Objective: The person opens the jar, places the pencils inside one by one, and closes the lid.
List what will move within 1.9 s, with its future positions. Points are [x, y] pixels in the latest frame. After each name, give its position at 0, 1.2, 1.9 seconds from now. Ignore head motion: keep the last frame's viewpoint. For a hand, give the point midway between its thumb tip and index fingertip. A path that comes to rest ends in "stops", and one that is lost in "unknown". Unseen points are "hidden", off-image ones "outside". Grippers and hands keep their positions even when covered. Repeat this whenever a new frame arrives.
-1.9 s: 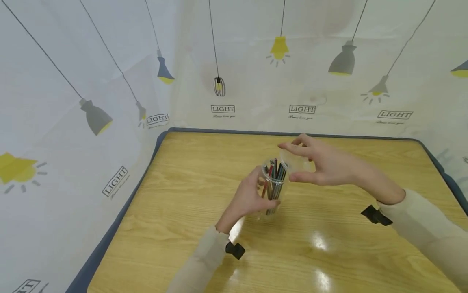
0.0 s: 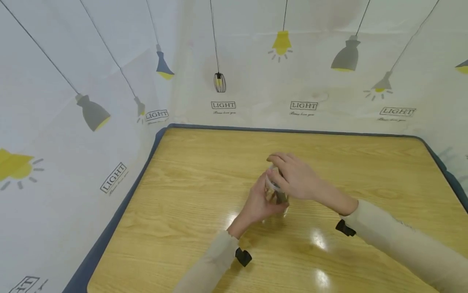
right hand: [265, 164] [276, 178] [276, 172]

